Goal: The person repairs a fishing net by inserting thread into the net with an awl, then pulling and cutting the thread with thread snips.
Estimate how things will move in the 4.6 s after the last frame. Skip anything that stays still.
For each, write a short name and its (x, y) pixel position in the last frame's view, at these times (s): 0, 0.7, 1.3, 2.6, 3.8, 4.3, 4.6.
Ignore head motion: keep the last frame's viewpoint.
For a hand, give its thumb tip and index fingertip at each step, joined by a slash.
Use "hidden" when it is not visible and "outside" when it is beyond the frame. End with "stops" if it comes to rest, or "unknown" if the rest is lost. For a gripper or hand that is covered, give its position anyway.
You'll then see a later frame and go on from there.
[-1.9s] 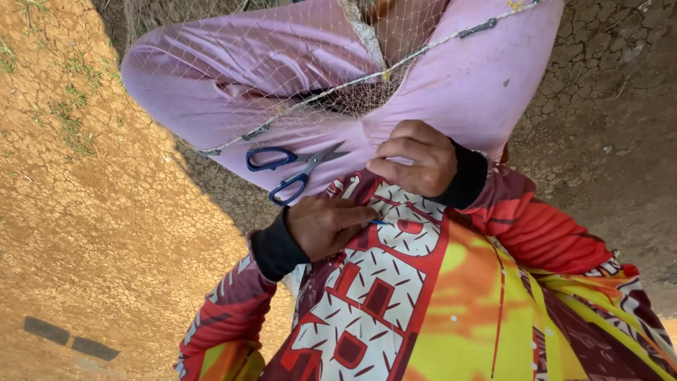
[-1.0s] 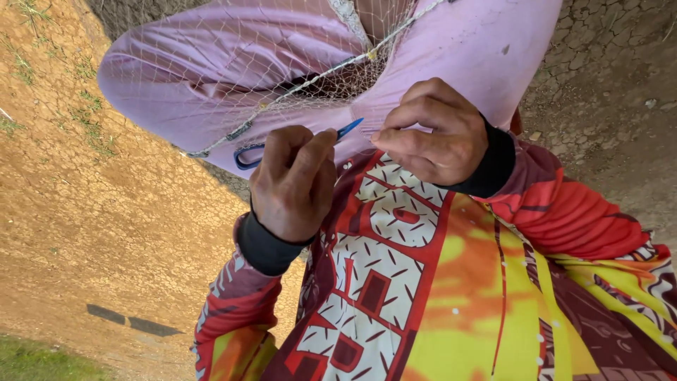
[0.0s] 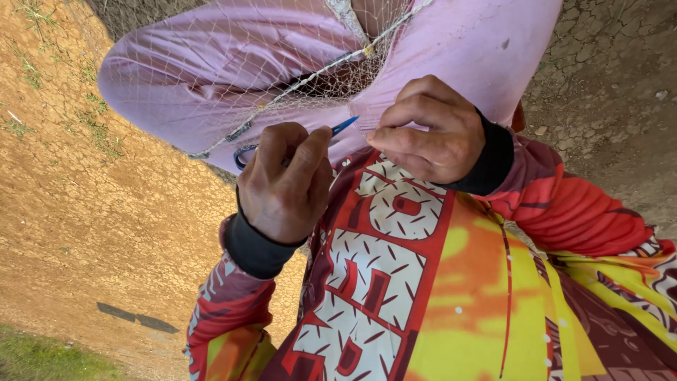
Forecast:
blue plastic netting needle: (330, 132) (319, 136) (354, 147) (357, 134) (338, 189) (345, 191) (346, 190)
left hand: (317, 145)/(329, 133) (320, 139)/(331, 134) (378, 163)/(389, 143) (361, 143)/(357, 113) (341, 185)/(358, 170) (346, 186)/(362, 174) (347, 186)/(362, 173)
right hand: (375, 134)/(372, 141) (373, 137)/(371, 145) (366, 161)/(364, 158) (371, 117)/(367, 129) (377, 171)/(370, 171) stops

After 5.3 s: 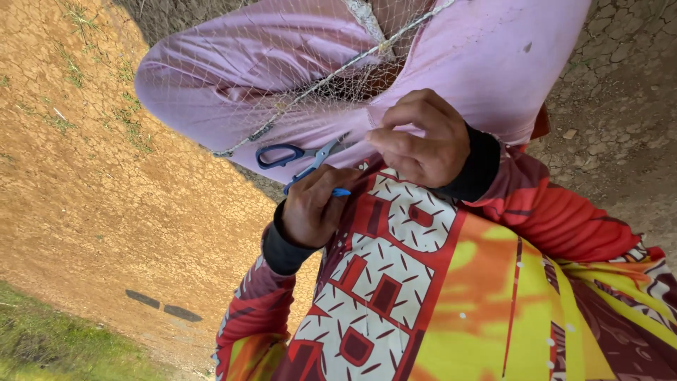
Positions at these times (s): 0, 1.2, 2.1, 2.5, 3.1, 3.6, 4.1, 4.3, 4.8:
blue plastic netting needle: (334, 192) (368, 189) (366, 200) (213, 311) (343, 132) (355, 115) (217, 247) (258, 186) (348, 201)
left hand: (347, 186)/(363, 173) (365, 178)/(380, 168) (376, 208)/(387, 176) (250, 326)/(222, 338) (335, 133)/(334, 121) (360, 148)/(348, 106) (218, 260)/(240, 230) (251, 202)/(272, 182) (345, 207)/(358, 191)
right hand: (379, 137)/(365, 138) (373, 146)/(371, 148) (362, 152)/(367, 145) (381, 131)/(377, 132) (393, 127)/(389, 135) (387, 114)/(388, 123) (353, 125)/(359, 127) (348, 131)/(355, 133) (353, 154)/(348, 159)

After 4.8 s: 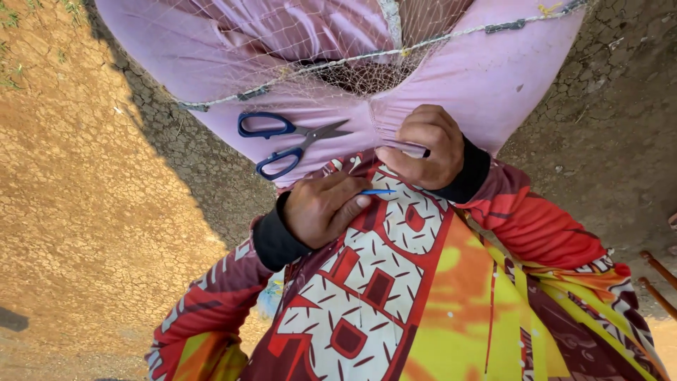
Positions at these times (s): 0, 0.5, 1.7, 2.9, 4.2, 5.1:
blue plastic netting needle: (365, 193) (324, 118) (368, 133) (366, 124) (340, 175) (380, 210)
left hand: (364, 197)/(374, 186) (328, 121)/(346, 96) (383, 149)/(390, 135) (367, 127)/(370, 117) (338, 179)/(352, 173) (384, 208)/(401, 193)
right hand: (382, 148)/(379, 151) (384, 146)/(386, 146) (412, 205)/(410, 204) (406, 120)/(401, 133) (407, 165)/(396, 178) (392, 125)/(386, 121)

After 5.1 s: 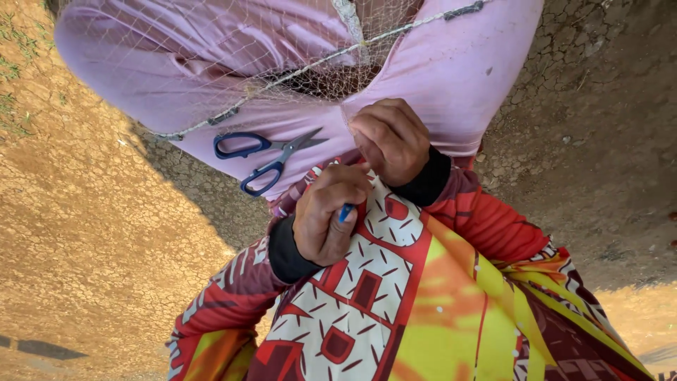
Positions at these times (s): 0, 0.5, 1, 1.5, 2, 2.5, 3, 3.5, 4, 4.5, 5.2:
blue plastic netting needle: (345, 213) (296, 151) (340, 128) (349, 150) (316, 167) (338, 189) (266, 160) (296, 128) (326, 134) (286, 146) (297, 138)
left hand: (347, 210)/(366, 193) (348, 166)/(343, 135) (339, 133)/(338, 125) (356, 167)/(361, 141) (329, 174)/(334, 152) (348, 192)/(351, 175) (272, 170)/(281, 162) (305, 124)/(294, 112) (345, 150)/(381, 118) (285, 158)/(292, 130) (307, 138)/(301, 125)
right hand: (354, 125)/(349, 121) (361, 124)/(362, 120) (364, 135)/(363, 133) (355, 154)/(358, 131) (350, 123)/(353, 120) (344, 150)/(344, 153) (368, 147)/(382, 149) (373, 152)/(382, 151) (377, 158)/(369, 152) (358, 147)/(357, 140) (360, 116)/(361, 135)

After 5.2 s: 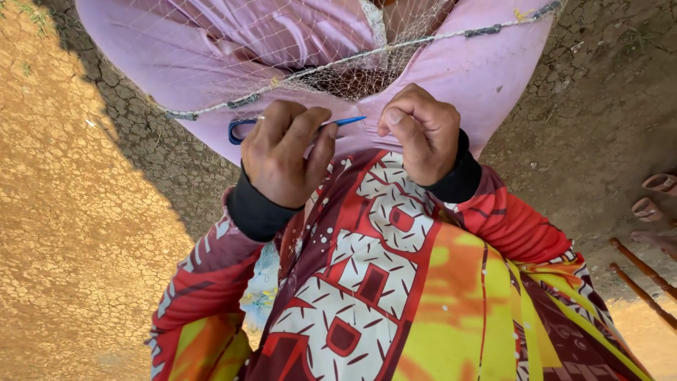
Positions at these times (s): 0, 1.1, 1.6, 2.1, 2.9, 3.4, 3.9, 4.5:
blue plastic netting needle: (326, 125) (376, 124) (296, 142) (415, 241) (423, 254) (425, 251) (434, 250) (356, 129)
left hand: (336, 126)/(332, 112) (383, 138)/(384, 99) (292, 159)/(303, 137) (406, 222)/(396, 227) (412, 236)/(407, 238) (413, 233)/(410, 233) (421, 231)/(419, 236) (348, 122)/(340, 110)
right hand: (391, 110)/(385, 130) (378, 121)/(374, 141) (376, 111)/(372, 118) (405, 135)/(391, 142) (411, 150)/(401, 136) (415, 157)/(405, 147) (404, 151)/(402, 146) (398, 126)/(416, 65)

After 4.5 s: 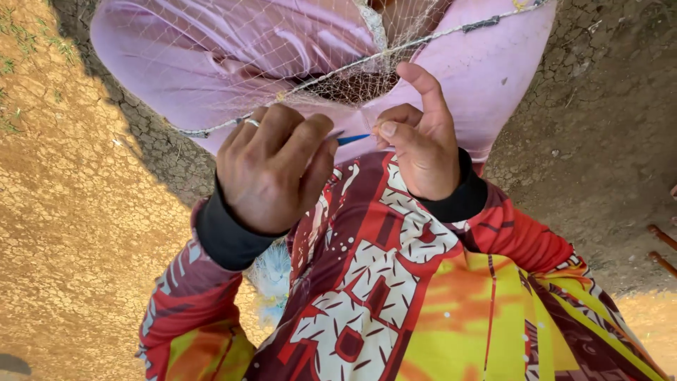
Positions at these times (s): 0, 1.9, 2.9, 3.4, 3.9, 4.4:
blue plastic netting needle: (338, 141) (362, 110) (367, 105) (206, 198) (258, 232) (272, 152)
left hand: (330, 135)/(321, 124) (356, 103)/(352, 92) (378, 119)/(371, 83) (216, 209)/(225, 198) (264, 239)/(278, 219) (259, 159)/(254, 149)
right hand: (387, 133)/(403, 69) (383, 119)/(384, 81) (371, 117)/(391, 91) (366, 118)/(383, 109) (352, 129)/(354, 138) (362, 135)/(356, 135)

